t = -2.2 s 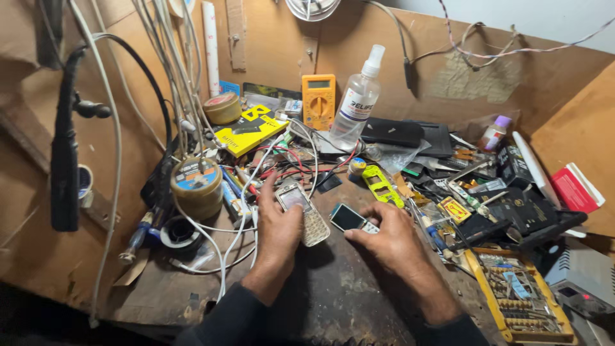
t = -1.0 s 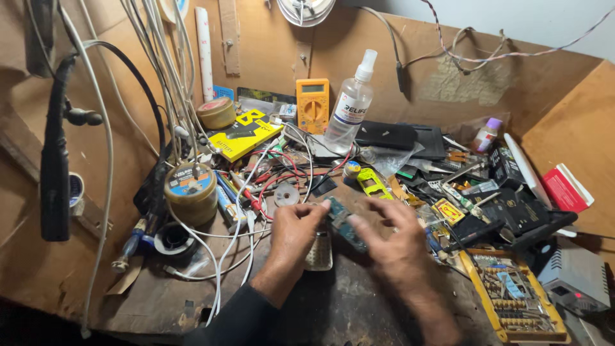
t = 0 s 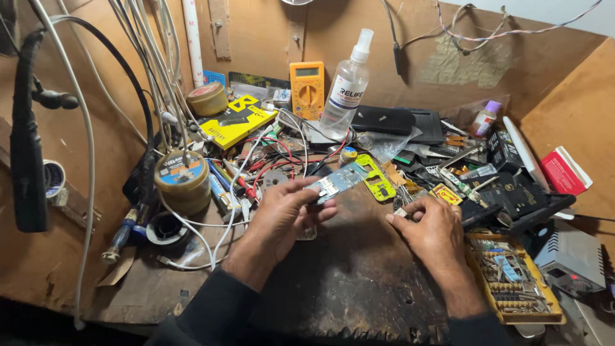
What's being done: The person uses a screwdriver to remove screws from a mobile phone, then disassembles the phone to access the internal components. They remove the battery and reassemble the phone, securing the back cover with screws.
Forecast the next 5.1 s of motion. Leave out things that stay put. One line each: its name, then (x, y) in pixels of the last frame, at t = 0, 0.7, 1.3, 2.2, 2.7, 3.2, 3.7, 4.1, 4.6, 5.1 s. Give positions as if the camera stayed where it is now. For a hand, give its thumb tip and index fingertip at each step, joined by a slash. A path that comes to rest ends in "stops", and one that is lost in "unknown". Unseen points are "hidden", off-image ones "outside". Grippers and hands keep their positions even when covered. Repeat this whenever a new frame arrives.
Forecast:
teal phone circuit board with screen: (338, 182) (340, 191) (343, 204) (343, 210) (342, 212) (356, 231) (354, 221) (338, 197) (324, 187) (320, 185)
small silver metal square piece: (396, 214) (385, 206) (382, 214) (377, 206) (361, 208) (387, 205) (401, 202) (367, 207) (337, 196) (331, 193)
left hand: (315, 190)/(321, 181) (345, 190)/(342, 186) (323, 176)/(332, 185) (318, 183)/(324, 188) (339, 195)/(330, 189) (351, 230)/(339, 218) (352, 215)/(353, 209) (332, 188)/(331, 184) (321, 183)/(316, 179) (319, 183)/(314, 175)
right hand: (390, 219)/(409, 214) (386, 200)/(385, 192) (379, 221)/(384, 203) (375, 216)/(378, 202) (360, 220)/(361, 203) (383, 215)/(391, 199) (399, 212)/(408, 197) (364, 217)/(370, 201) (339, 205)/(344, 191) (333, 201)/(335, 189)

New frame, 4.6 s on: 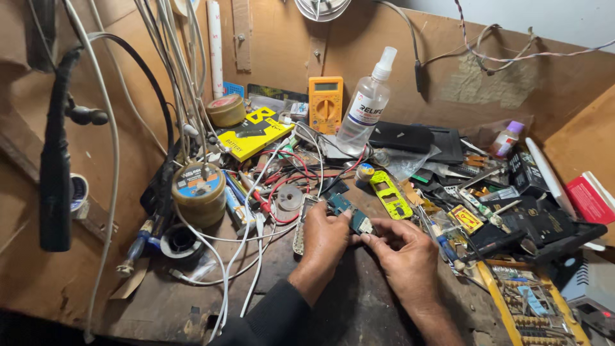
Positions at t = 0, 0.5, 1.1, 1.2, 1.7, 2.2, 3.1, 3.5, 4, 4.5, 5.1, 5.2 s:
left hand: (348, 210)/(342, 205) (345, 210)/(339, 200) (343, 210)/(337, 202) (343, 209)/(336, 202) (343, 211)/(334, 200) (342, 212)/(337, 207) (342, 213)/(327, 198) (342, 214)/(332, 205) (341, 217)/(327, 204) stops
right hand: (368, 236)/(374, 221) (362, 232)/(364, 219) (358, 232)/(362, 219) (358, 232)/(362, 219) (358, 233)/(361, 220) (358, 233)/(360, 220) (357, 233)/(360, 220) (356, 237)/(359, 223) (375, 233)/(375, 219) (362, 233)/(364, 225) stops

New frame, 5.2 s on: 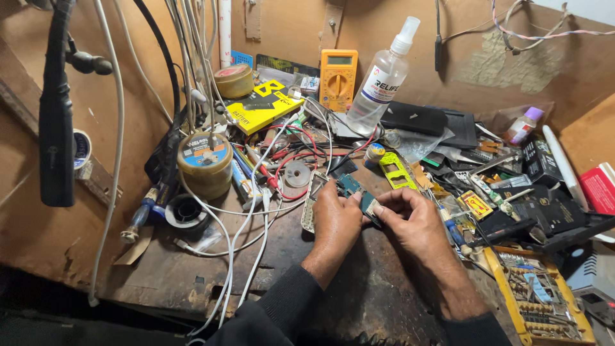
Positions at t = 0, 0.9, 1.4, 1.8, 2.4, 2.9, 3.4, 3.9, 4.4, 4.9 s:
white phone front housing with keypad: (310, 203) (310, 203) (310, 203) (310, 203) (310, 203) (310, 203) (310, 203) (310, 203) (333, 189) (332, 183)
teal phone circuit board with screen: (361, 198) (360, 198) (362, 199) (362, 200) (365, 202) (366, 204) (388, 203) (399, 215) (412, 222) (424, 227)
small silver metal square piece: (372, 207) (369, 208) (372, 209) (372, 210) (375, 208) (379, 215) (399, 212) (410, 235) hidden hidden
left hand: (357, 195)/(341, 183) (356, 195)/(341, 182) (358, 196)/(346, 187) (358, 196)/(348, 192) (356, 198)/(346, 194) (364, 202)/(350, 191) (380, 195)/(365, 192) (395, 213)/(387, 219) (349, 191)/(326, 168) (344, 186)/(333, 179)
right hand: (377, 210)/(380, 202) (373, 207)/(378, 203) (377, 208)/(382, 200) (373, 229)/(378, 206) (370, 245)/(373, 213) (376, 247)/(385, 212) (400, 229)/(420, 197) (395, 233)/(408, 205) (402, 235)/(418, 218) (417, 241)/(431, 225)

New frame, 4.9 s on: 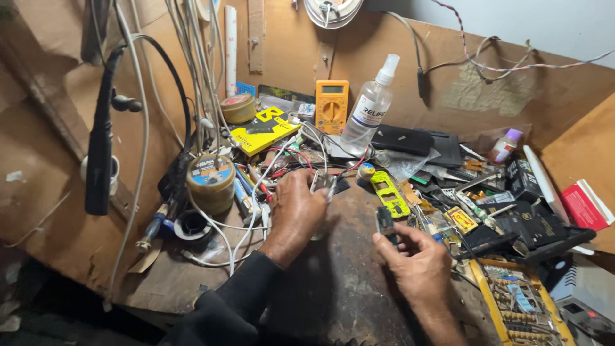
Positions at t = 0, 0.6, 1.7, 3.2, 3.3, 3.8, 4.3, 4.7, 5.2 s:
white phone front housing with keypad: (322, 197) (348, 231) (345, 234) (349, 223) (347, 223) (341, 219) (343, 250) (344, 235) (342, 230)
teal phone circuit board with screen: (386, 227) (354, 209) (336, 217) (343, 219) (341, 218) (335, 218) (342, 248) (341, 233) (335, 223)
small silver metal square piece: hidden hidden hidden (345, 231) (343, 231) (342, 228) (344, 222) (345, 218) (338, 208)
left hand: (321, 194)/(313, 188) (324, 198)/(334, 198) (320, 194)/(330, 199) (336, 203)/(334, 199) (334, 203)/(332, 202) (330, 206)/(323, 199) (357, 238)/(356, 222) (346, 219)/(345, 205) (339, 211)/(341, 196)
right hand: (379, 238)/(393, 225) (349, 221)/(362, 213) (335, 211)/(350, 207) (350, 212)/(346, 214) (350, 222)/(348, 225) (350, 234)/(350, 219) (360, 218)/(359, 201) (364, 208)/(362, 206) (349, 197)/(348, 194)

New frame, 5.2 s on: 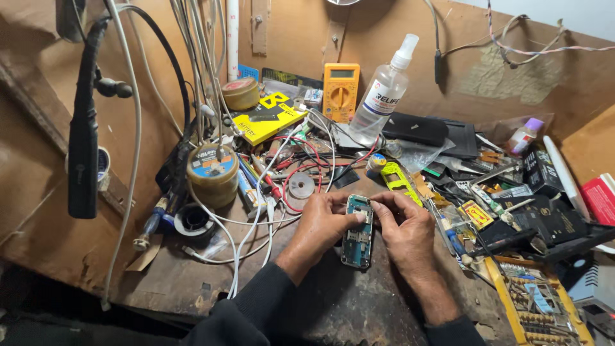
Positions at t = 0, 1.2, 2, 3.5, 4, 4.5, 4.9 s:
right hand: (375, 203)/(373, 200) (368, 198)/(371, 199) (368, 198)/(368, 200) (366, 198)/(362, 203) (363, 201)/(363, 207) (364, 219)/(357, 218) (358, 224)/(358, 225)

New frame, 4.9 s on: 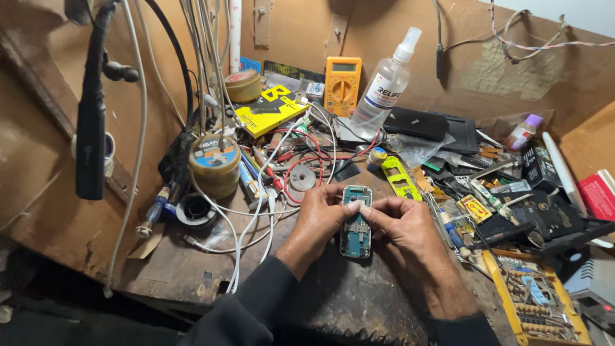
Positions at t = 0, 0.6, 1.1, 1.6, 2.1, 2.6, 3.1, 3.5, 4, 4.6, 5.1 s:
white phone front housing with keypad: (356, 222) (354, 216) (354, 215) (371, 239) (366, 214) (369, 214) (367, 215) (365, 212) (364, 213) (360, 209) (355, 210)
teal phone circuit board with screen: (356, 223) (354, 217) (354, 216) (371, 237) (366, 214) (369, 214) (367, 215) (365, 212) (364, 213) (360, 208) hidden
small silver metal square piece: (357, 205) (355, 198) (355, 198) (387, 228) (376, 221) (378, 224) (376, 222) (373, 220) (374, 221) (371, 216) hidden
neon yellow phone back frame: (401, 180) (401, 180) (401, 180) (401, 180) (401, 180) (417, 170) (420, 169) (436, 182) (423, 187) (374, 160) (341, 193)
left hand: (357, 204)/(357, 191) (353, 198)/(351, 196) (353, 199)/(351, 193) (382, 221)/(380, 212) (360, 200)/(353, 191) (366, 197)/(361, 185) (355, 191)/(353, 190) (353, 189)/(350, 188) (333, 172)/(350, 191) (319, 163)/(345, 183) (320, 165)/(345, 183)
right hand: (363, 210)/(362, 212) (371, 224)/(366, 227) (362, 226)/(364, 232) (398, 218)/(391, 216) (413, 208)/(421, 213) (396, 198)/(426, 188) (411, 194)/(435, 186) (439, 202)/(456, 183) (411, 197)/(427, 175) (374, 200)/(392, 177) (352, 218)/(365, 193)

